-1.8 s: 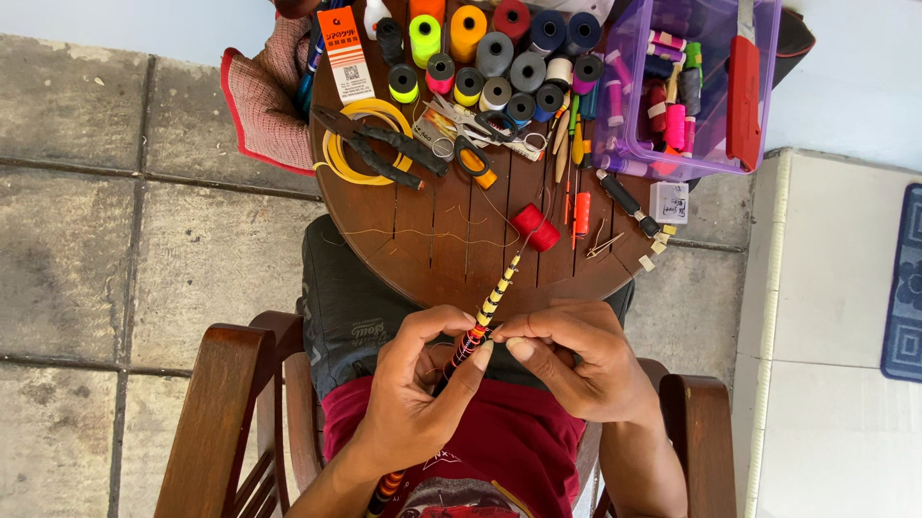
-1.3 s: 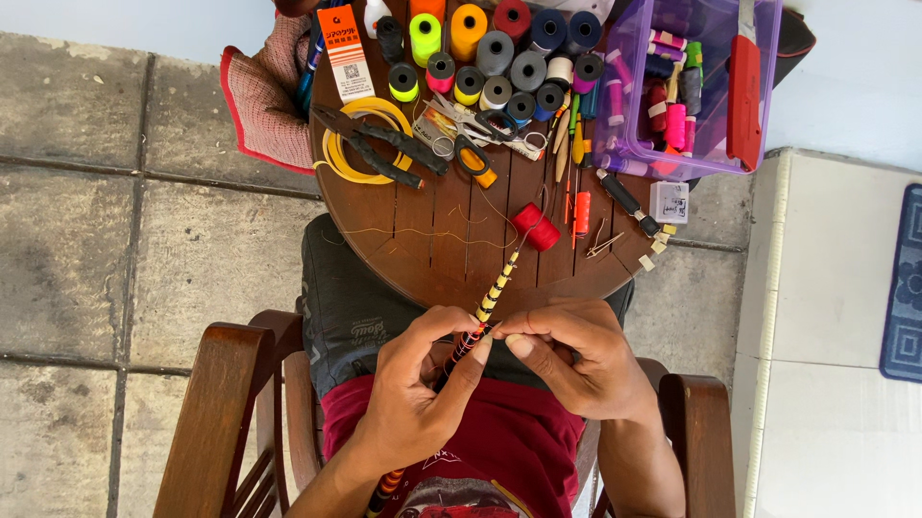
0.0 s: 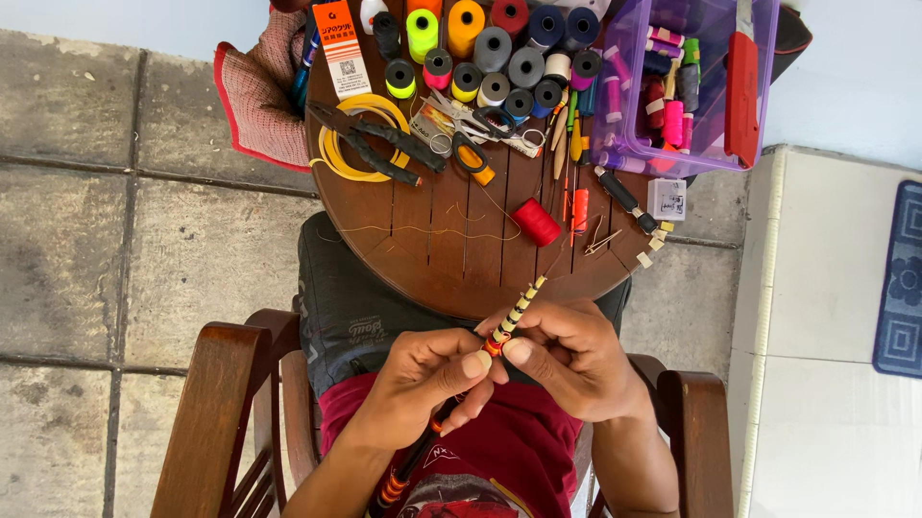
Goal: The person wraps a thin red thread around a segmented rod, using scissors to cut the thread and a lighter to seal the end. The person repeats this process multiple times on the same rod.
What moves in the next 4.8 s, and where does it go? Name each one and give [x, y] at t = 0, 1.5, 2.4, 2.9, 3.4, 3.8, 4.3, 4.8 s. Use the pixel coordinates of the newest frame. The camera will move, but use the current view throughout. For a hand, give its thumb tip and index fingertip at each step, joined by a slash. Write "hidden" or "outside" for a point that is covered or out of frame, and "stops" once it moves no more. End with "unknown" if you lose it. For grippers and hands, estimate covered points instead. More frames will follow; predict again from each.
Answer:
black segmented fishing rod with orange and yellow bands: [465, 388] [489, 343] [443, 310] [405, 311] [434, 306] [443, 294] stops
black-handled scissors: [464, 124] [464, 124] [464, 124] [470, 131] [504, 141] [531, 318] [508, 310] [509, 286]
loose piece of thin red thread: hidden [441, 280] [466, 276] [378, 275] [466, 284] [438, 244] [436, 258] [424, 260]
left hand: [482, 359]/[496, 381] [512, 346]/[503, 292] [459, 301]/[455, 264] [417, 297]/[414, 264] [442, 281]/[449, 249] [453, 269]/[461, 235] [456, 275]/[467, 241] [452, 277]/[458, 247]
right hand: [508, 348]/[488, 331] [520, 303]/[502, 302] [571, 222]/[578, 218] [489, 163]/[484, 121] [504, 179]/[505, 118] [559, 341]/[486, 322] [526, 318]/[466, 311] [527, 306]/[470, 286]

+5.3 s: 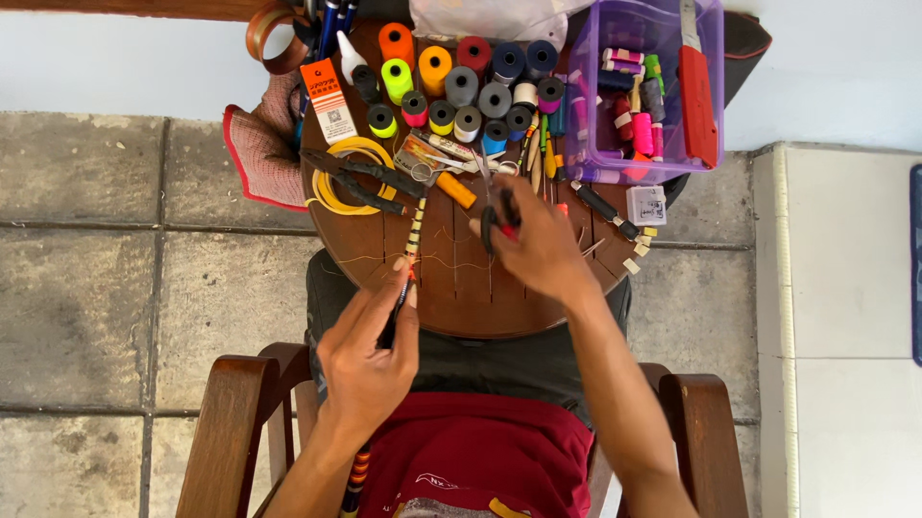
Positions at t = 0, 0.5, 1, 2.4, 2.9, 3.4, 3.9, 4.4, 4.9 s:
black segmented fishing rod with orange and yellow bands: [395, 315] [412, 325] [416, 329] [417, 338] [412, 335] [457, 331] [478, 321] [482, 337] [469, 339]
black-handled scissors: [491, 201] [463, 162] stops
loose piece of thin red thread: [387, 286] [385, 297] [383, 293] [337, 304] [397, 298] [387, 276] [521, 305] [511, 295] [497, 300]
left hand: [408, 294]/[404, 265] [427, 311]/[419, 282] [431, 318]/[423, 282] [440, 323]/[435, 292] [436, 320]/[429, 286] [479, 324]/[469, 286] [496, 318]/[492, 274] [491, 322]/[505, 308] [483, 316]/[486, 290]
right hand: [478, 228]/[490, 187] [471, 174]/[476, 150] [447, 301]/[476, 285] [428, 290]/[433, 263] [442, 291]/[430, 263] [545, 271]/[429, 247] [546, 340]/[511, 327] [573, 345]/[520, 367] [549, 337]/[512, 376]

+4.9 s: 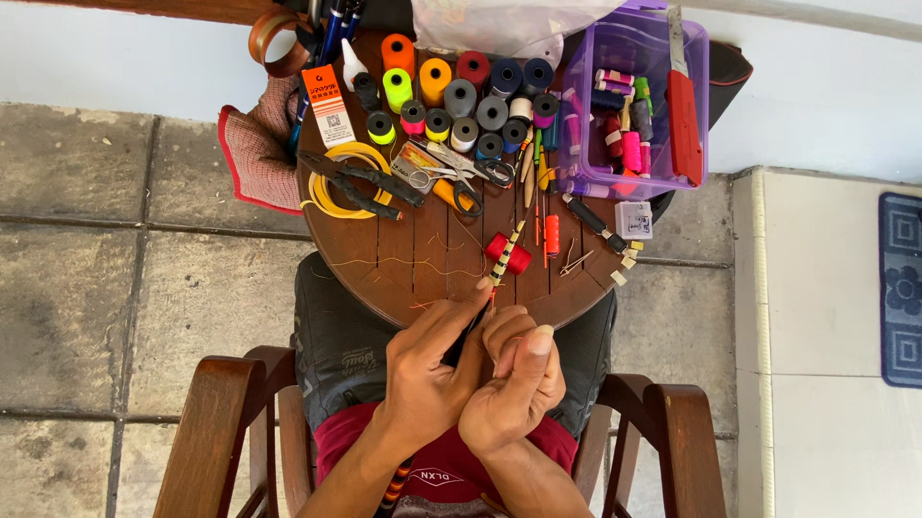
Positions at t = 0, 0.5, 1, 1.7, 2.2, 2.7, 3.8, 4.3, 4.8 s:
black segmented fishing rod with orange and yellow bands: [462, 340] [398, 312] [346, 298] [416, 313] [394, 314] [348, 309] [358, 314] [377, 319] [390, 326]
black-handled scissors: [464, 173] [464, 173] [464, 173] [464, 173] [464, 173] [464, 173] [512, 118] [513, 131] [513, 131]
small silver scissors: [451, 174] [451, 174] [451, 174] [451, 174] [451, 174] [451, 174] [451, 174] [445, 175] [512, 138]
loose piece of thin red thread: [490, 302] [445, 324] [420, 233] [417, 223] stops
left hand: [477, 318]/[480, 292] [425, 286]/[427, 253] [368, 289]/[339, 253] [433, 308]/[429, 271] [408, 303]/[400, 269] [355, 296]/[343, 262] [367, 302]/[360, 269] [391, 309]/[386, 274] [404, 314]/[388, 270]
right hand: [541, 338]/[503, 377] [495, 286]/[448, 324] [430, 226]/[441, 213] [564, 212]/[561, 222] [607, 235]/[606, 242] [531, 198]/[533, 196] [494, 144]/[516, 136] [469, 171]/[460, 166] [505, 145]/[514, 122]

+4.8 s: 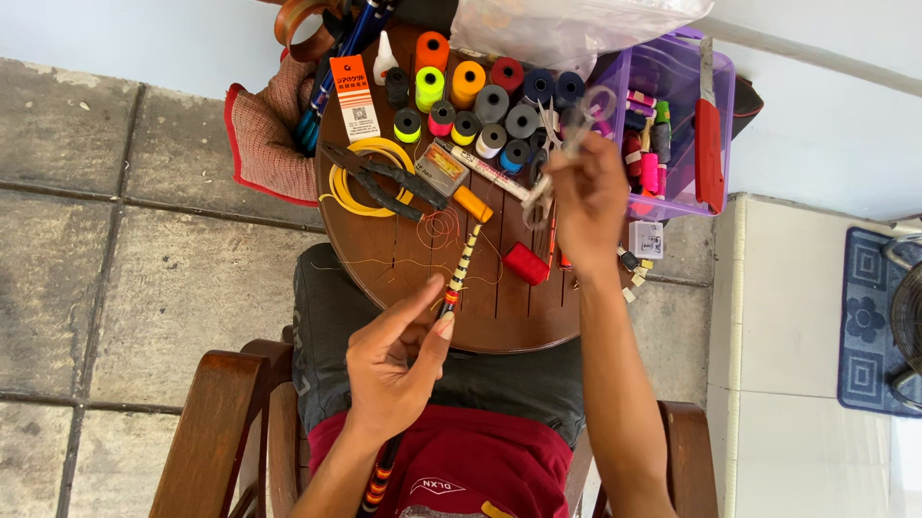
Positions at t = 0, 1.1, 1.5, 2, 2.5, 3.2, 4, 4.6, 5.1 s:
black segmented fishing rod with orange and yellow bands: [435, 338] [496, 372] stops
small silver scissors: [566, 155] [568, 370] [572, 373] [569, 386] [572, 384] [573, 389] stops
left hand: [449, 326]/[438, 280] [514, 367]/[527, 371] [515, 369]/[534, 365] [519, 374]/[536, 383] [517, 378]/[531, 368] [521, 391]/[519, 376] [519, 386]/[527, 368] [518, 385]/[518, 367] [519, 385]/[521, 375]
right hand: [553, 160]/[566, 139] [534, 346]/[545, 345] [535, 348]/[549, 348] [537, 353]/[545, 357] [539, 350]/[548, 354] [538, 355]/[550, 360] [549, 356]/[548, 364] [536, 354]/[542, 354] [535, 354]/[541, 359]

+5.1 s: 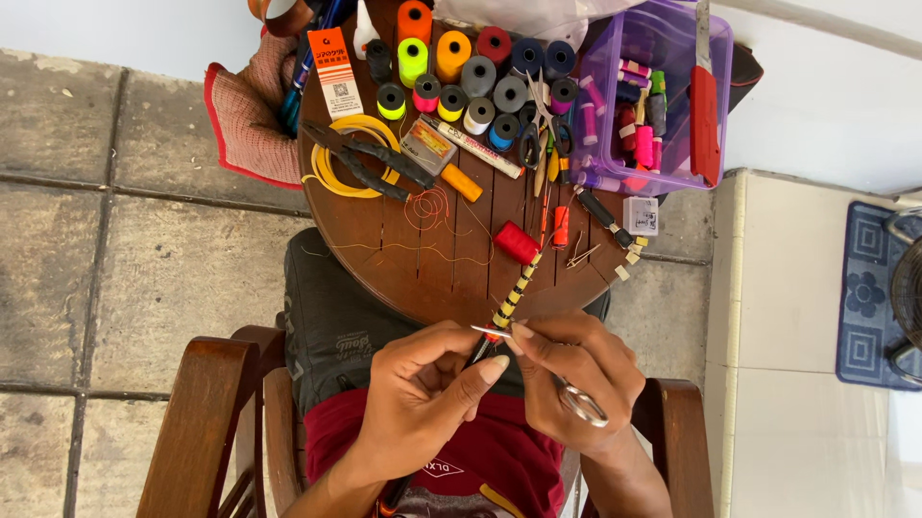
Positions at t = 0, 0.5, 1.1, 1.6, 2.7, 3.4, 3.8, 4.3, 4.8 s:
black segmented fishing rod with orange and yellow bands: [474, 360] [476, 359] [476, 359] [478, 361] [478, 375] [474, 381] [474, 382] [476, 380] [474, 370]
small silver scissors: [547, 370] [542, 371] [549, 372] [546, 375] [561, 380] [574, 381] [572, 383] [586, 376] [642, 347]
left hand: [499, 366]/[501, 356] [503, 363]/[503, 339] [494, 363]/[489, 354] [500, 372]/[491, 353] [490, 375]/[502, 354] [501, 391]/[498, 357] [502, 393]/[493, 361] [504, 388]/[498, 360] [495, 370]/[501, 348]
right hand: [516, 334]/[521, 339] [523, 331]/[518, 341] [520, 334]/[523, 342] [524, 336]/[522, 341] [528, 350]/[533, 347] [539, 349]/[545, 352] [539, 357]/[541, 359] [546, 354]/[551, 360] [553, 317]/[557, 302]

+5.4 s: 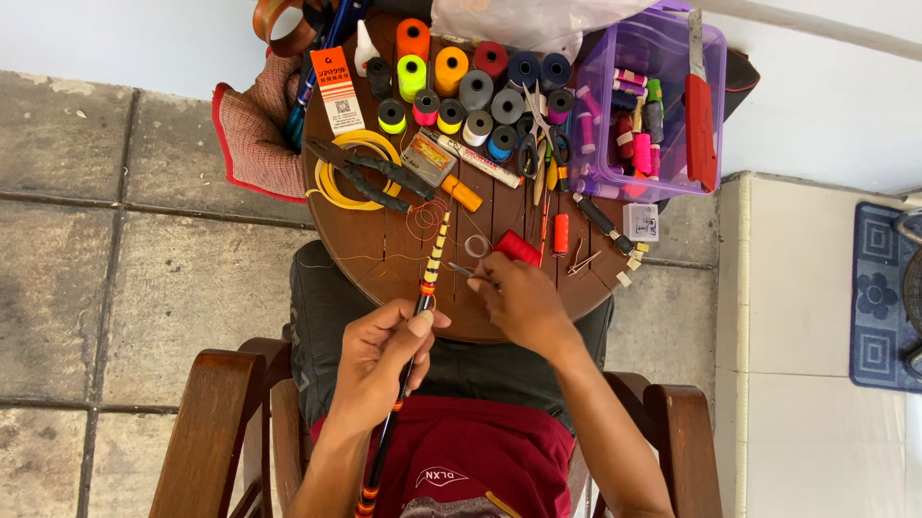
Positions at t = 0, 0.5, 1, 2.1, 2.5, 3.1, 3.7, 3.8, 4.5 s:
black segmented fishing rod with orange and yellow bands: [413, 341] [444, 372] [444, 375] [466, 363] [509, 360] [607, 350] [563, 333] [537, 328] [457, 297]
left hand: [424, 318]/[444, 332] [448, 333]/[479, 365] [452, 336]/[485, 369] [479, 337]/[493, 356] [535, 314]/[546, 346] [670, 298]/[665, 334] [666, 282]/[652, 313] [641, 283]/[625, 313] [522, 287]/[493, 312]
right hand: [472, 283]/[479, 283] [465, 281]/[477, 272] [467, 280]/[477, 273] [491, 275]/[483, 282] [557, 281]/[543, 290] [721, 245]/[692, 253] [740, 236]/[714, 238] [724, 238]/[701, 237] [642, 245]/[622, 252]

